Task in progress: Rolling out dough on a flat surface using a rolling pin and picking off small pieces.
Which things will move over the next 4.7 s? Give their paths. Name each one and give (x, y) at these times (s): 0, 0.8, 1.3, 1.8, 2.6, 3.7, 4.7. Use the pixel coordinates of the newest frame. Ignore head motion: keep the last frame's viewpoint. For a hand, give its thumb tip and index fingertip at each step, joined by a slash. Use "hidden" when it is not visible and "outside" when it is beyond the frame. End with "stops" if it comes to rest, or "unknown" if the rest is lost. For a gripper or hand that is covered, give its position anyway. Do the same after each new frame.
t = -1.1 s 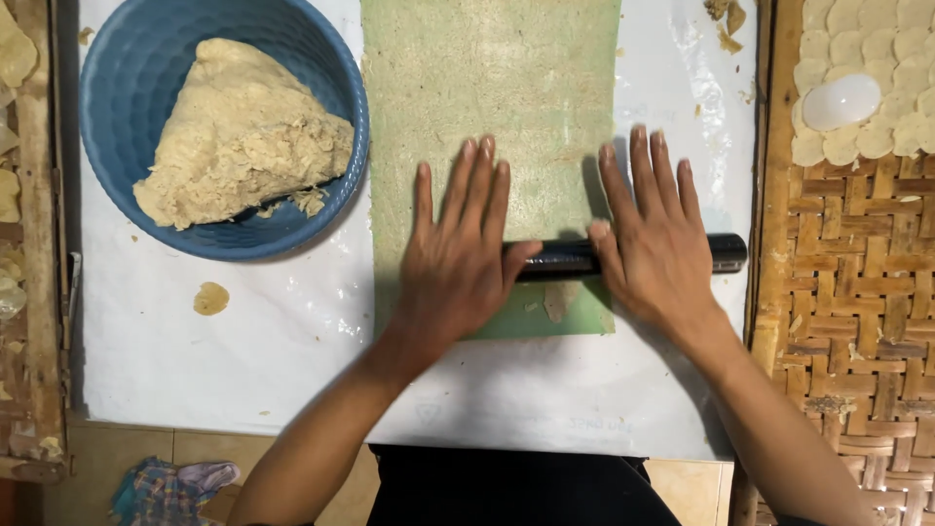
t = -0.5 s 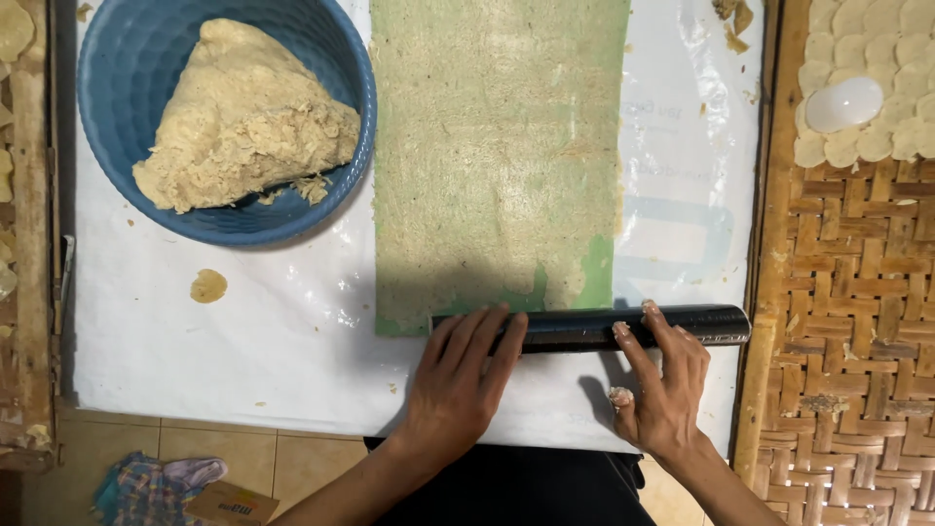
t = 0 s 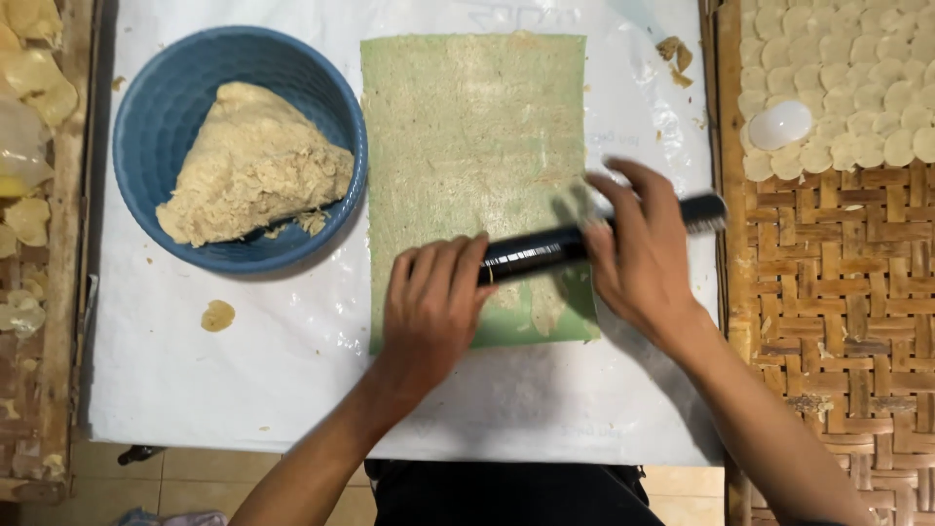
black rolling pin: (570, 245) (530, 213) (601, 266) (456, 108) (447, 121) (457, 101) (460, 104)
small dough scrap: (596, 209) (596, 209) (596, 209) (596, 209) (596, 209) (605, 160) (638, 124)
left hand: (494, 278)/(477, 233) (493, 284)/(458, 231) (542, 316)/(549, 267) (452, 220)/(403, 168) (448, 228)/(388, 176) (453, 228)/(392, 177) (455, 230)/(395, 180)
right hand: (585, 218)/(592, 175) (499, 206)/(505, 140) (679, 321)/(661, 255) (595, 282)/(598, 241) (598, 254)/(616, 218) (590, 193)/(611, 161) (626, 130)/(644, 126)

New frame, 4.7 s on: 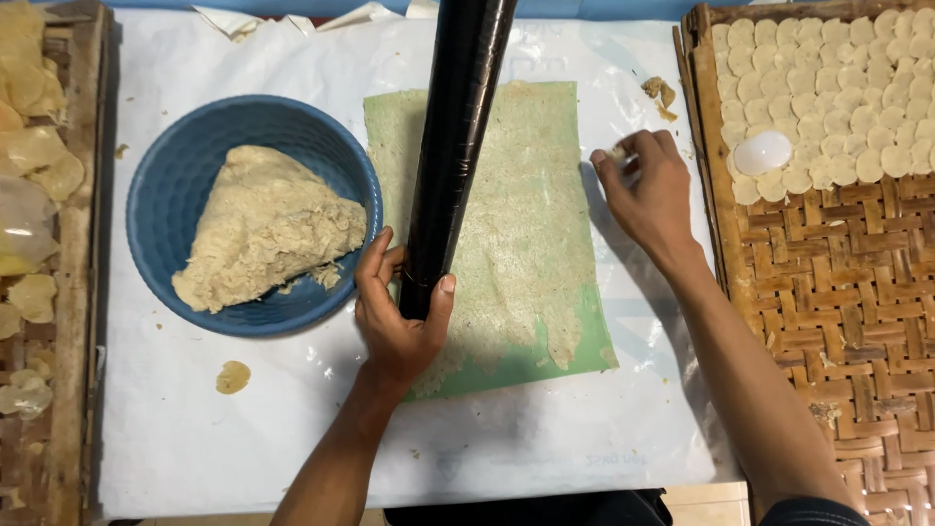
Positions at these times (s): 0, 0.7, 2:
black rolling pin: (451, 153) (446, 194) (457, 197)
small dough scrap: (615, 155) (570, 303) (548, 321)
right hand: (603, 160)/(620, 155) (575, 307)/(567, 297) (559, 329)/(549, 320)

